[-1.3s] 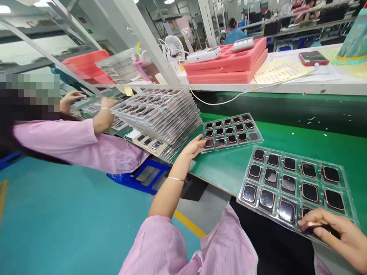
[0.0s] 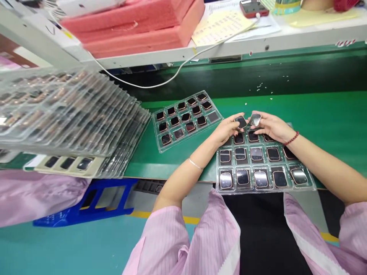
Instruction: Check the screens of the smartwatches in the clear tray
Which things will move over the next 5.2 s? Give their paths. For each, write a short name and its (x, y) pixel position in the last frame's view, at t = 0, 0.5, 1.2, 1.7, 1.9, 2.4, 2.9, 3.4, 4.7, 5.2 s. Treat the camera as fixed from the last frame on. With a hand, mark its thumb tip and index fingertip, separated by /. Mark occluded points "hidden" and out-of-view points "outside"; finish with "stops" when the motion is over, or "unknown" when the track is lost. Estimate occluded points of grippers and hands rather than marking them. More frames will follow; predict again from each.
rose-gold smartwatch with black screen: (255, 120) (255, 125) (260, 130) (259, 127) (258, 127) (259, 127) hidden hidden (258, 128) (259, 124)
rose-gold smartwatch with black screen: (241, 122) (245, 128) (243, 132) (243, 132) (243, 132) (245, 132) (250, 128) (248, 126) (241, 129) (242, 129)
left hand: (243, 121)/(246, 113) (245, 125)/(246, 119) (244, 126)/(247, 124) (246, 128)/(247, 125) (246, 128)/(247, 125) (246, 129)/(248, 126) (246, 130)/(251, 124) (244, 132)/(250, 123) (244, 124)/(245, 118) (244, 131)/(247, 119)
right hand: (255, 117)/(252, 112) (255, 126)/(250, 119) (255, 125)/(252, 125) (252, 127)/(251, 125) stops

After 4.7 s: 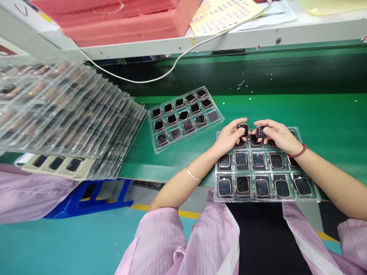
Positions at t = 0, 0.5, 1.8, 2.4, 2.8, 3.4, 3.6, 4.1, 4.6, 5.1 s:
rose-gold smartwatch with black screen: (261, 132) (263, 128) (262, 132) (260, 130) (260, 132) (258, 133) (260, 131) (259, 134) (261, 130) (258, 125)
left hand: (246, 127)/(248, 120) (246, 135)/(250, 122) (246, 133)/(252, 129) (246, 136)/(250, 126) (244, 140)/(251, 127) (247, 137)/(253, 126) (248, 138)/(254, 126) (247, 137)/(255, 125) (245, 135)/(252, 123) (237, 139)/(247, 119)
right hand: (259, 129)/(253, 125) (259, 133)/(255, 122) (259, 131)/(254, 127) (259, 136)/(253, 124) (259, 139)/(253, 125) (261, 140)/(254, 126) (260, 139)/(256, 125) (260, 139)/(256, 126) (260, 138)/(254, 123) (257, 132)/(250, 118)

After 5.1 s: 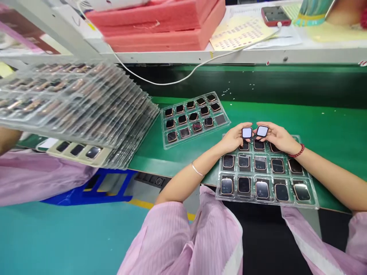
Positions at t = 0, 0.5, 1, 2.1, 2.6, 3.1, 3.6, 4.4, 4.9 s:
left hand: (242, 143)/(252, 125) (249, 142)/(253, 128) (247, 141)/(253, 126) (253, 134)/(253, 134) (253, 134)/(255, 133) (251, 138)/(254, 130) (253, 140)/(254, 129) (249, 141)/(256, 126) (250, 139)/(254, 129)
right hand: (261, 138)/(255, 125) (261, 139)/(256, 126) (261, 139)/(255, 127) (259, 134)/(255, 131) (259, 138)/(258, 136) (259, 138)/(256, 130) (260, 141)/(257, 132) (263, 140)/(259, 130) (263, 139)/(258, 128)

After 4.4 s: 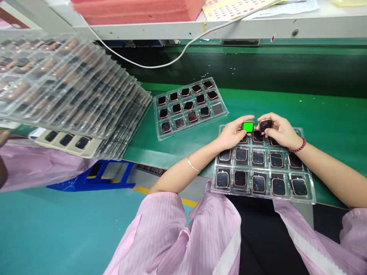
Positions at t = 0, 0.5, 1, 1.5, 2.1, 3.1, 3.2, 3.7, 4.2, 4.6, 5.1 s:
rose-gold smartwatch with black screen: (265, 125) (265, 124) (264, 126) (263, 125) (276, 113) (267, 125) (266, 125) stops
rose-gold smartwatch with black screen: (248, 127) (246, 126) (244, 125) (244, 125) (239, 115) (245, 123) (245, 123) stops
left hand: (247, 133)/(256, 118) (249, 131)/(253, 120) (247, 131)/(251, 120) (246, 133)/(251, 118) (234, 104)/(249, 116) (248, 129)/(250, 116) (248, 129)/(251, 117) (247, 130)/(252, 117) stops
right hand: (263, 133)/(258, 122) (262, 132)/(258, 119) (262, 132)/(257, 121) (260, 133)/(256, 118) (281, 104)/(262, 116) (261, 132)/(259, 120) (260, 132)/(258, 121) (261, 134)/(257, 123) stops

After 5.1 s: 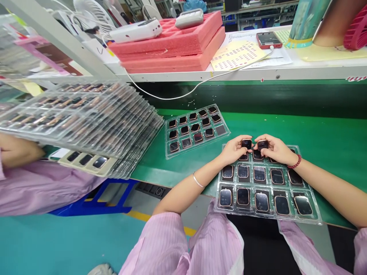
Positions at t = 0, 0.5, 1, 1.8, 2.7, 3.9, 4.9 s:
rose-gold smartwatch with black screen: (263, 145) (263, 146) (264, 146) (264, 145) (262, 145) (259, 131) (279, 136)
rose-gold smartwatch with black screen: (246, 144) (246, 147) (247, 146) (246, 143) (284, 258) (241, 136) (231, 134)
left hand: (248, 150)/(252, 139) (249, 148)/(252, 143) (248, 149)/(254, 141) (246, 147)/(249, 137) outside/(315, 266) (245, 141)/(245, 131) unknown
right hand: (260, 153)/(255, 143) (259, 148)/(255, 142) (259, 151)/(256, 144) (260, 152)/(255, 143) (259, 147)/(254, 139) (263, 131)/(252, 124) unknown

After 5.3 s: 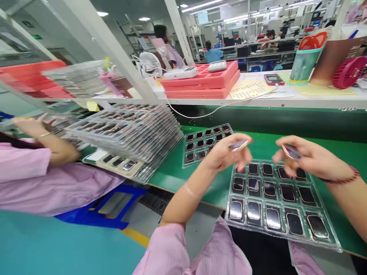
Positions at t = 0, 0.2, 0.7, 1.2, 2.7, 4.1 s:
rose-gold smartwatch with black screen: (292, 151) (264, 147) (265, 152) (264, 149) (260, 153) (264, 154)
rose-gold smartwatch with black screen: (239, 144) (247, 145) (249, 152) (251, 150) (253, 153) (229, 142)
left hand: (242, 142)/(247, 137) (252, 145)/(252, 141) (252, 156)/(253, 148) (253, 154)/(253, 143) (254, 152)/(255, 149) (232, 142)/(233, 141)
right hand: (278, 158)/(269, 142) (263, 148)/(260, 141) (263, 156)/(258, 147) (263, 155)/(258, 142) (261, 156)/(256, 149) (261, 155)/(260, 153)

